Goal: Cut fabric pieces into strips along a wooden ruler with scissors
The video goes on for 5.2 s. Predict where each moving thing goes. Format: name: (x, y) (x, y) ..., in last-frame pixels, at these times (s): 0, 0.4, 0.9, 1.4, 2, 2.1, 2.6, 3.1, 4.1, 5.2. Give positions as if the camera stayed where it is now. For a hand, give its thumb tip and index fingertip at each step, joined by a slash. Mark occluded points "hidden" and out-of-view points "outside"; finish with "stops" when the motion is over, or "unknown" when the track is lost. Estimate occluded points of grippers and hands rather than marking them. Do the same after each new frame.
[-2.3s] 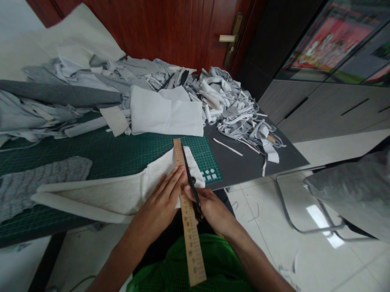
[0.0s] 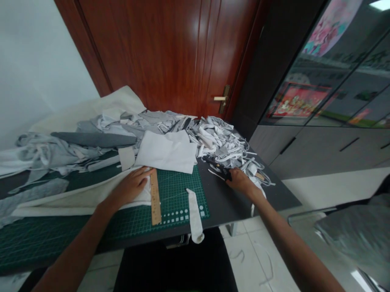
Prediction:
wooden ruler: (154, 188) (154, 191) (154, 191) (154, 191) (154, 191) (154, 191) (154, 191) (154, 191) (154, 191) (189, 183)
tapered cream fabric piece: (96, 197) (100, 196) (100, 196) (100, 196) (100, 196) (100, 196) (100, 196) (100, 196) (100, 196) (112, 210)
narrow white fabric strip: (195, 217) (194, 217) (200, 223) (198, 228) (204, 209) (204, 210) (195, 215) (181, 223) hidden hidden
left hand: (146, 178)/(154, 169) (179, 208)/(194, 198) (192, 208)/(195, 212) (167, 206)/(170, 205) (155, 200)/(152, 198) (156, 201)/(154, 202) (149, 203)/(152, 211) (137, 228)/(137, 226) (138, 214)/(138, 199) (136, 245)/(145, 244)
right hand: (229, 179)/(229, 175) (197, 216)/(203, 210) (206, 228)/(205, 227) (221, 235)/(225, 245) (248, 215)/(244, 222) (250, 214)/(246, 220) (246, 214)/(244, 226) (236, 214)/(239, 226) (176, 233)/(172, 222) (213, 199)/(208, 191)

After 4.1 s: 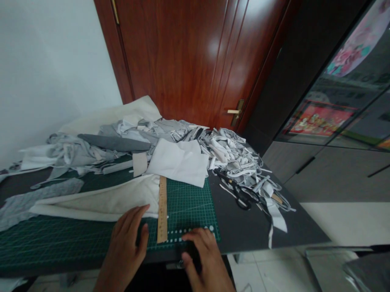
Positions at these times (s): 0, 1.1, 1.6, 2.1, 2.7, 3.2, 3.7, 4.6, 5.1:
wooden ruler: (163, 204) (201, 197) (220, 205) (227, 211) stops
tapered cream fabric piece: (110, 201) (120, 217) (128, 220) (133, 221) (140, 221) (123, 213) (110, 222) (116, 221) (130, 222)
left hand: (146, 225)/(148, 208) (141, 262)/(150, 262) (165, 255)/(169, 261) (145, 231)/(150, 216) (124, 208)/(130, 195) (108, 188)/(108, 189) (92, 195)/(95, 196) (151, 223)/(168, 221) (163, 196)/(169, 185)
right hand: (185, 255)/(181, 240) (224, 217)/(219, 208) (252, 232)/(252, 222) (181, 253)/(172, 244) (197, 249)/(190, 251) (128, 291)/(126, 277) (198, 211)/(192, 201) (154, 273)/(155, 261) (160, 271)/(162, 270)

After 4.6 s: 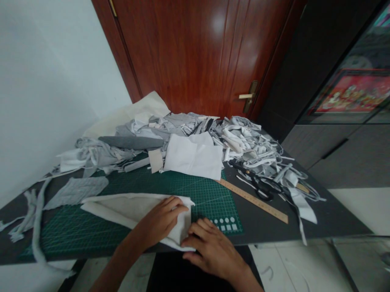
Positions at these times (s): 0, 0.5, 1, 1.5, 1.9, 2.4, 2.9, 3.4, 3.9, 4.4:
tapered cream fabric piece: (143, 213) (155, 213) (164, 213) (160, 226) (157, 225) (160, 224) (160, 220) (159, 218) (151, 220) (159, 216)
left hand: (174, 214)/(189, 212) (181, 189)/(185, 178) (184, 167)/(184, 164) (174, 183)/(182, 175) (178, 215)/(185, 201) (183, 208)/(186, 193) (184, 208)/(187, 193) (180, 210)/(183, 190) (154, 207)/(158, 198) (166, 216)/(168, 199)
right hand: (183, 258)/(182, 247) (188, 256)/(189, 255) (198, 260)/(197, 265) (196, 257)/(196, 260) (201, 264)/(196, 272) (213, 277)/outside (209, 281)/outside (221, 267)/(219, 290) (177, 232)/(161, 228) (183, 195)/(183, 182)

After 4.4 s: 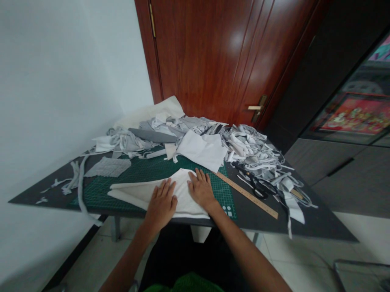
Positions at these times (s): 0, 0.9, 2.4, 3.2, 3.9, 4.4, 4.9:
tapered cream fabric piece: (168, 195) (159, 198) (158, 203) (156, 198) (166, 188) (166, 188) (151, 192)
left hand: (173, 196)/(176, 184) (153, 225)/(168, 205) (156, 187)/(161, 177) (137, 178)/(138, 169) (178, 192)/(184, 179) (167, 210)/(178, 208) (170, 200)/(177, 198)
right hand: (189, 182)/(190, 173) (194, 165)/(194, 164) (187, 171)/(183, 167) (181, 172)/(187, 162) (195, 173)/(201, 165) (257, 186)/(252, 182) (258, 190)/(254, 184)

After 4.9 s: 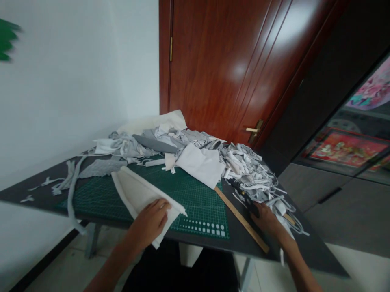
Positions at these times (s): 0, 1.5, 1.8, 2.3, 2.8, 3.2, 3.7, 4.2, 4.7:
wooden ruler: (239, 217) (239, 217) (239, 217) (239, 217) (239, 217) (239, 217) (239, 217) (217, 188) (234, 209)
tapered cream fabric piece: (146, 201) (157, 198) (158, 195) (162, 198) stops
folded white rectangular cloth: (200, 165) (200, 165) (200, 165) (201, 159) (213, 154) stops
left hand: (164, 212)/(171, 210) (158, 212)/(170, 210) (186, 190)/(191, 192) (194, 199)/(202, 194) (195, 201)/(203, 195) (196, 207)/(205, 198) (190, 202)/(201, 196) (193, 207)/(206, 199) (198, 212)/(208, 202)
right hand: (252, 211)/(250, 204) (188, 180)/(188, 176) (193, 180)/(189, 180) (192, 166)/(190, 169) (206, 167)/(203, 168) (200, 173)/(199, 172) (192, 173)/(192, 172) (220, 190)/(218, 186) (248, 231)/(243, 229)

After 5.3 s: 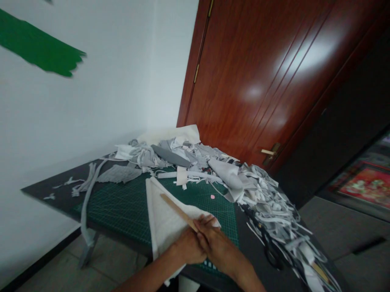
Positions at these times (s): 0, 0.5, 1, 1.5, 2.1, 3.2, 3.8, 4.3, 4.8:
wooden ruler: (184, 216) (184, 213) (189, 216) (188, 217) (191, 220) (201, 220) stops
tapered cream fabric piece: (171, 224) (171, 224) (177, 225) (175, 226) (179, 226) (185, 222) stops
left hand: (211, 245)/(222, 230) (204, 276)/outside (167, 218)/(174, 211) (180, 212)/(183, 202) (187, 220)/(188, 203) (195, 206)/(197, 197) (196, 209)/(196, 201) (196, 209)/(197, 198) (195, 210)/(196, 204)
right hand: (200, 235)/(190, 222) (198, 232)/(192, 217) (200, 239)/(194, 218) (195, 236)/(194, 217) (210, 214)/(208, 210) (220, 220)/(217, 220) (224, 224)/(221, 225) (224, 227)/(224, 228) (228, 229)/(226, 228)

